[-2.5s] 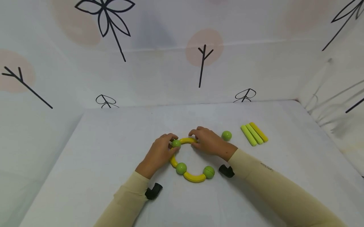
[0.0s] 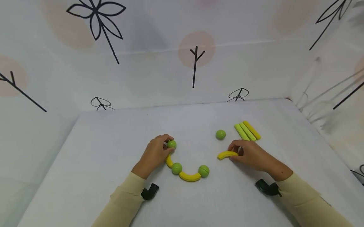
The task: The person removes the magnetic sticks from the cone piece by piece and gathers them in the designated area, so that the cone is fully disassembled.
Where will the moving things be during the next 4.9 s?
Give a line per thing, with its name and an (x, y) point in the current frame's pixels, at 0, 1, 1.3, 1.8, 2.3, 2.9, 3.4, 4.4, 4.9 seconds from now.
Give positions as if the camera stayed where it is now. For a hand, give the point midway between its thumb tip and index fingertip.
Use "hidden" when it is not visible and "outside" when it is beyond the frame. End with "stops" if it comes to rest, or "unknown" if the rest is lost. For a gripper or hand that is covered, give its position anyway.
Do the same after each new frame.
green magnetic ball: (172, 145) (172, 145) (172, 145) (173, 144) (172, 143) (174, 143) (174, 142) (194, 143) (214, 130)
curved yellow magnetic stick: (190, 178) (190, 178) (190, 178) (189, 178) (189, 178) (184, 179) stops
green magnetic ball: (204, 171) (204, 171) (204, 171) (203, 171) (203, 172) (199, 176) stops
left hand: (179, 146) (173, 152) (174, 154) (175, 152) stops
right hand: (235, 156) (225, 147) (202, 145) (182, 139) (176, 144) (177, 145) (178, 145) (199, 145) (219, 132)

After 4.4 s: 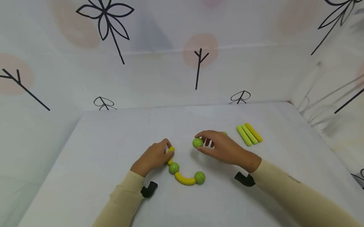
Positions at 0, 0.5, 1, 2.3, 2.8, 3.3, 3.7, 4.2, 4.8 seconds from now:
green magnetic ball: (197, 143) (217, 131) (231, 126) (233, 135) stops
curved yellow magnetic stick: (170, 156) (170, 156) (170, 156) (170, 155) (170, 155) (170, 155) (172, 153) (176, 151) (182, 151)
left hand: (177, 152) (177, 152) (177, 152) (178, 152) (177, 152) (178, 151) (180, 150) (186, 154) (186, 153)
right hand: (202, 145) (222, 134) (237, 127) (239, 136) (239, 135) (236, 133) (209, 142) (188, 148) (189, 151)

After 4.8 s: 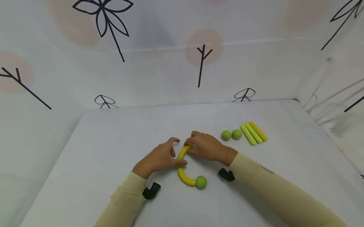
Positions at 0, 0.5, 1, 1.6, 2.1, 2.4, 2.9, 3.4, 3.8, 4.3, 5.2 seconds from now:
curved yellow magnetic stick: (184, 151) (191, 151) (194, 152) (215, 145) (232, 148) (232, 149) (232, 151) stops
green magnetic ball: (201, 182) (195, 185) (193, 186) stops
left hand: (188, 153) (188, 160) (190, 162) (190, 162) (190, 162) (190, 162) (190, 162) (190, 161) (191, 161) (182, 165) (186, 172)
right hand: (192, 151) (198, 152) (200, 153) (222, 145) (236, 148) (236, 149) (236, 149) (235, 149) (234, 147) (206, 151) (190, 160)

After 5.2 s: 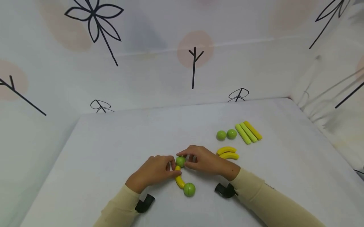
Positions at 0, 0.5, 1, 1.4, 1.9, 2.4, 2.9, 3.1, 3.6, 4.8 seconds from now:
green magnetic ball: (181, 161) (183, 161) (184, 160) (185, 158) (185, 157) (188, 150) (205, 135) (207, 136) (207, 136) (206, 140)
curved yellow magnetic stick: (179, 178) (178, 178) (177, 175) (177, 173) (176, 172) (176, 172) (176, 171) (176, 171) (176, 171) (178, 168)
green magnetic ball: (189, 189) (187, 191) (183, 189) (181, 187) (178, 186) (177, 187) (178, 187) (178, 187) (177, 187) (179, 184)
right hand: (186, 161) (187, 163) (188, 161) (188, 160) (189, 158) (191, 151) (209, 136) (211, 136) (211, 137) (190, 161)

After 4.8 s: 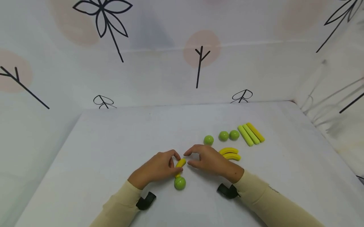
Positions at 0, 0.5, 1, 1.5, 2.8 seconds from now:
curved yellow magnetic stick: (179, 167) (182, 166) (186, 160) (188, 162) hidden
green magnetic ball: (180, 183) (180, 183) (178, 174) (177, 169) hidden

